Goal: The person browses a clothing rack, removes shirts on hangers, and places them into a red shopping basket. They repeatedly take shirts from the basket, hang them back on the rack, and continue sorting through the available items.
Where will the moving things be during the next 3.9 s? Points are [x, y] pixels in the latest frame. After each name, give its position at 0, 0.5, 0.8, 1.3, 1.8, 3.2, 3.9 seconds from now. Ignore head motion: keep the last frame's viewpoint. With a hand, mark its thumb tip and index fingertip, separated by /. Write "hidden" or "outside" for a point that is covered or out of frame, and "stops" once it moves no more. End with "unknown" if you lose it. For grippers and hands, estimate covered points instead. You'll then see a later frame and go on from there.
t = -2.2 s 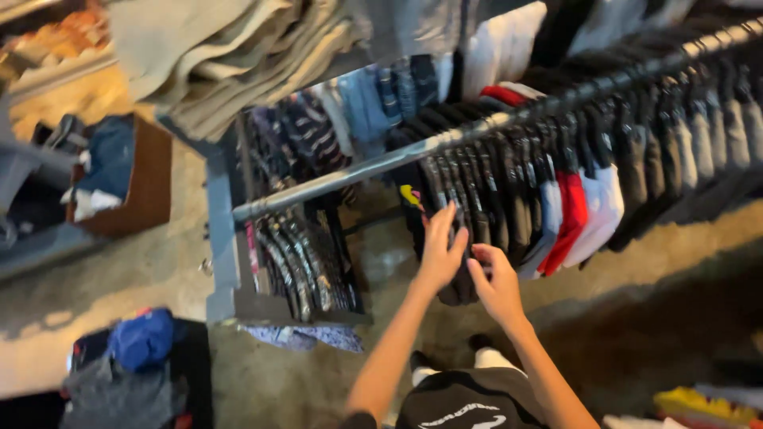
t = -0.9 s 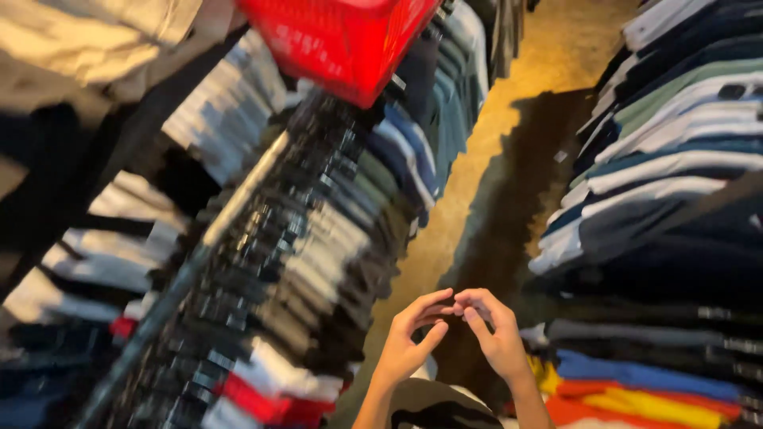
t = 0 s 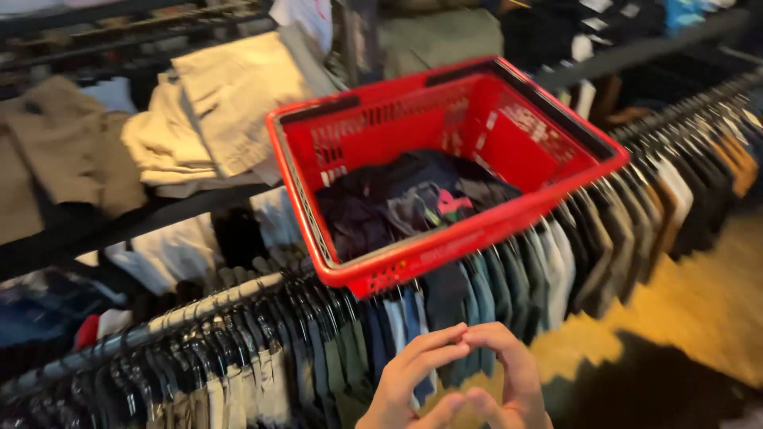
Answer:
navy T-shirt with multicolor print: [423, 205] [423, 205] [423, 205] [432, 205] [448, 160] [562, 357] [431, 407]
black T-shirt with white and red print: hidden hidden hidden hidden hidden [403, 341] [374, 292]
left hand: [462, 399]/[462, 349] [470, 242]/[467, 156] [414, 181]/[394, 157] [411, 208]/[388, 179] [374, 184]/[387, 163] outside outside/[333, 382]
right hand: [472, 395]/[470, 338] [470, 232]/[473, 162] [451, 160]/[445, 123] [452, 191]/[449, 187] [452, 129]/[442, 98] outside [573, 356]/[556, 323]

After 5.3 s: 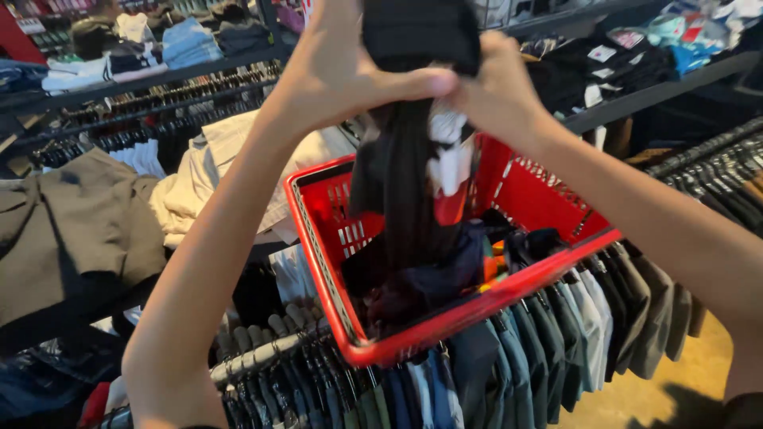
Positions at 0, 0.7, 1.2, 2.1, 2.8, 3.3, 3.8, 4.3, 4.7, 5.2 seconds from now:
black T-shirt with white and red print: [417, 155] outside outside outside outside outside outside outside outside outside
left hand: [439, 90]/outside outside outside outside outside outside outside outside outside outside
right hand: [434, 84]/[440, 78] outside outside outside outside outside outside outside outside outside

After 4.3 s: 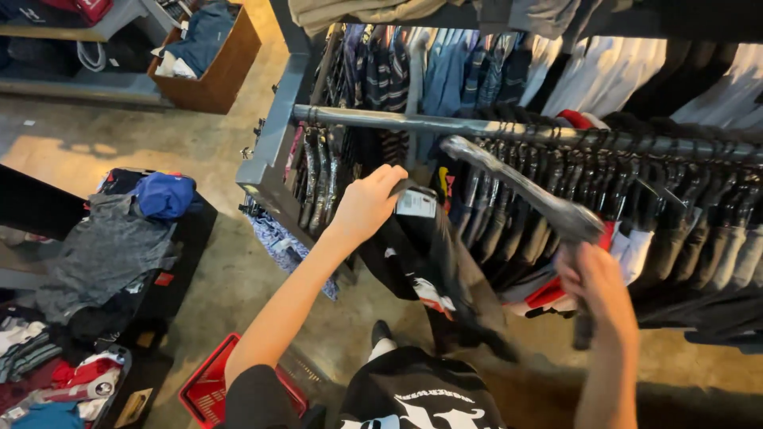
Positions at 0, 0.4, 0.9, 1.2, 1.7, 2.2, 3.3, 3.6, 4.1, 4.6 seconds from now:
black T-shirt with white and red print: [423, 262] [433, 242] [416, 206] [414, 236] [430, 208] [419, 251] [363, 233] [383, 238] [438, 254] [471, 302]
black plastic hanger: [554, 209] [544, 264] [484, 261] [492, 223] [502, 224] [473, 240] [371, 157] [367, 163] [424, 209] [483, 248]
left hand: [404, 191]/[403, 180] [453, 204]/[456, 192] [542, 232]/[518, 198] [488, 203]/[441, 183] [406, 145]/[402, 118] [474, 232]/[446, 211] [345, 142]/[327, 162] [341, 148]/[324, 171] [413, 198]/[389, 198] [461, 231]/[435, 228]
right hand: [581, 246]/[568, 266] [563, 295]/[560, 276] [467, 263]/[472, 234] [489, 247]/[474, 239] [504, 251]/[492, 246] [479, 254]/[479, 236] [424, 279]/[438, 247] [486, 263]/[508, 245] [525, 252]/[553, 252] [502, 278]/[501, 272]

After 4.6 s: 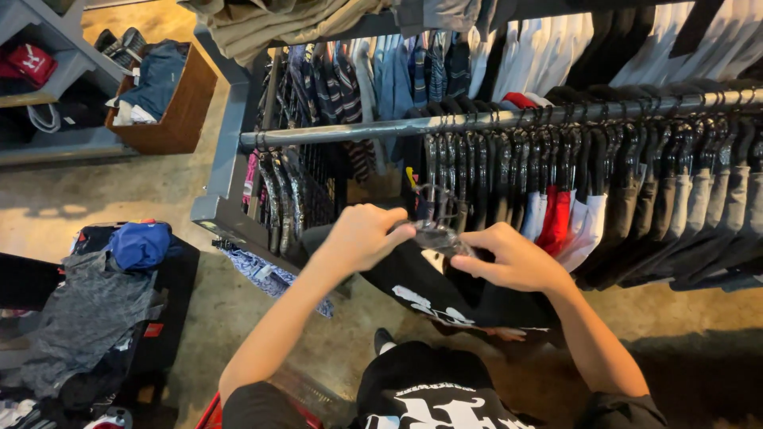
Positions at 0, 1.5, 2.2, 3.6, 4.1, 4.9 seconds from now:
black T-shirt with white and red print: [435, 292] [463, 295] [427, 270] [419, 191] hidden hidden
black plastic hanger: [436, 237] [464, 261] [420, 226] [425, 153] hidden hidden
left hand: [412, 225]/[391, 227] [436, 262]/[455, 243] [409, 233]/[414, 213] [431, 189]/[423, 156] [564, 323]/[584, 307] outside
right hand: [458, 263]/[459, 257] [498, 285]/[496, 261] [495, 267]/[501, 246] [435, 224]/[451, 211] [586, 316]/[585, 313] outside

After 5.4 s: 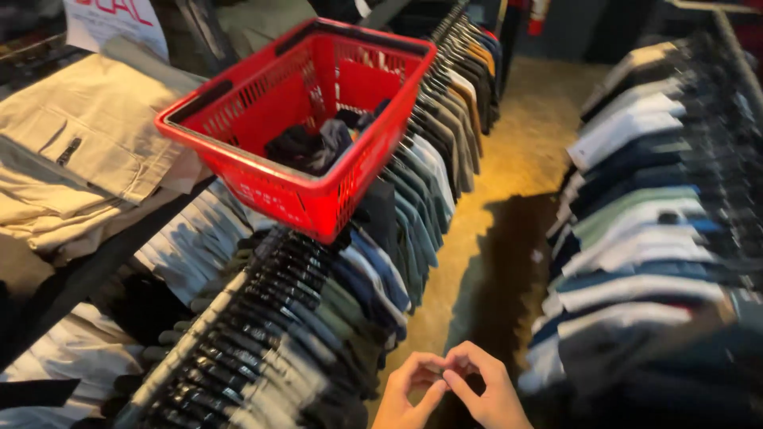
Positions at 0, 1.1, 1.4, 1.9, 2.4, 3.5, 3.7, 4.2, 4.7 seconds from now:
navy T-shirt with multicolor print: [328, 141] [328, 141] [355, 161] [332, 68] [426, 118] [316, 417] outside outside outside
left hand: [444, 384]/[443, 366] [329, 117]/[312, 93] [303, 165]/[289, 148] [302, 114]/[308, 101] [454, 191]/[451, 168] outside outside outside outside
right hand: [448, 371]/[451, 367] [360, 97]/[333, 63] [368, 158]/[330, 151] [340, 17]/[324, 17] [494, 127]/[467, 135] [337, 304]/[319, 322] [268, 362]/[250, 377] outside outside

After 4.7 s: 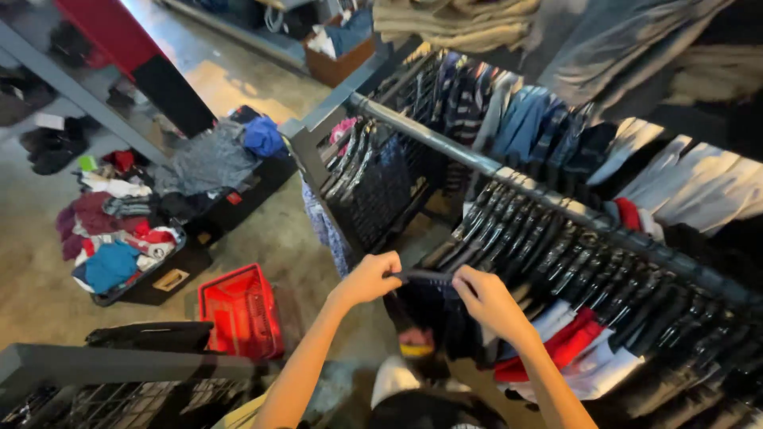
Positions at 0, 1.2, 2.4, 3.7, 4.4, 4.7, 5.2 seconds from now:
navy T-shirt with multicolor print: [429, 312] [327, 230] [316, 199] [348, 215] [340, 170] [347, 203] [363, 269]
black plastic hanger: hidden [377, 163] [433, 262] [410, 267] [375, 164] [381, 194] [384, 270]
left hand: [396, 283]/[391, 276] [352, 206]/[347, 211] [352, 159]/[356, 162] [364, 194]/[369, 169] [344, 93]/[334, 115] [366, 145]/[352, 157] [383, 188]/[376, 197]
right hand: [454, 284]/[457, 284] [376, 163]/[382, 165] [439, 286]/[426, 301] [402, 261]/[410, 250] [385, 271]/[411, 256] [392, 257]/[408, 254] [375, 298]/[389, 303]

